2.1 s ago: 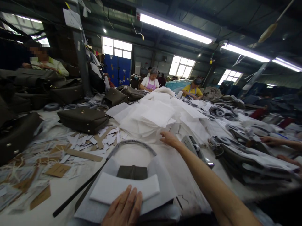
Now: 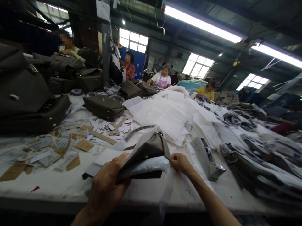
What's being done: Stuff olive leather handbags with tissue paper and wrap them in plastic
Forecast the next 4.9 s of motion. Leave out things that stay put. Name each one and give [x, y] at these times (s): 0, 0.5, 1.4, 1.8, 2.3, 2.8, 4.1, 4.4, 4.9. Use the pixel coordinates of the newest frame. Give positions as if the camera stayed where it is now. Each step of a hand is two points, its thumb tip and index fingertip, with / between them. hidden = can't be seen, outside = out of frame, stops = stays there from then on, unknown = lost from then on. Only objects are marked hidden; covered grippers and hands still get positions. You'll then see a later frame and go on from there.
olive handbag with white padding: [141, 157] [139, 175] [140, 171] [140, 165] [135, 160] [134, 160] [136, 162] stops
clear plastic strip: [169, 185] [176, 162] [161, 157] [162, 142] [163, 145] [157, 207] [158, 208] [163, 217] [165, 216]
left hand: [127, 170]/[129, 157] [142, 195]/[152, 184] [149, 193]/[154, 182] [149, 183]/[155, 173] [137, 178]/[148, 169] [140, 179]/[147, 170] [146, 184]/[156, 175] [146, 184]/[158, 175] [149, 186]/[158, 177]
right hand: [171, 161]/[172, 163] [174, 145]/[173, 145] [153, 152]/[158, 150] [157, 145]/[160, 144] [162, 142]/[163, 145] [157, 170]/[152, 170] [167, 215]/[158, 205] [170, 210]/[161, 210] [172, 211]/[164, 217]

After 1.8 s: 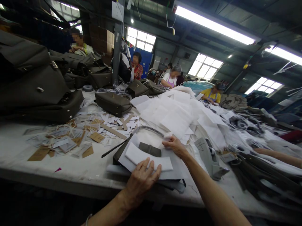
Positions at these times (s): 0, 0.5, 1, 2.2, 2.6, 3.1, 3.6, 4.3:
olive handbag with white padding: [147, 158] [142, 153] [141, 153] [143, 155] [143, 156] [142, 155] [140, 155] [140, 154]
clear plastic strip: [168, 139] [168, 142] [162, 196] [163, 199] [167, 206] [170, 204] [163, 168] [161, 158]
left hand: [155, 174]/[161, 166] [144, 169]/[154, 162] [147, 171]/[154, 164] [152, 176]/[161, 168] [153, 176]/[163, 169] [154, 177]/[163, 170] [158, 183]/[161, 173] [161, 176]/[164, 169]
right hand: [163, 142]/[165, 142] [168, 139]/[168, 142] [163, 164]/[158, 164] [171, 205]/[163, 195] [174, 200]/[165, 199] [177, 199]/[169, 203] [166, 165]/[164, 170] [159, 160]/[162, 161]

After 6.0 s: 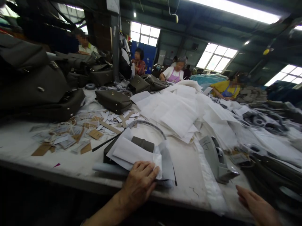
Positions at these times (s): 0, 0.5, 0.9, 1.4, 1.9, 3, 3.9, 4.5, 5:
olive handbag with white padding: [138, 156] [136, 155] [136, 155] [136, 155] [135, 155] [153, 161] [156, 160] [156, 162] [159, 159]
clear plastic strip: [158, 163] [158, 166] [159, 161] [159, 161] [177, 164] stops
left hand: [155, 181]/[161, 169] [156, 181]/[160, 168] [155, 177]/[159, 167] [155, 179]/[160, 168] [128, 170]/[136, 159] [132, 177]/[140, 166] [129, 171]/[135, 164] [131, 180]/[139, 168] [132, 170]/[142, 162]

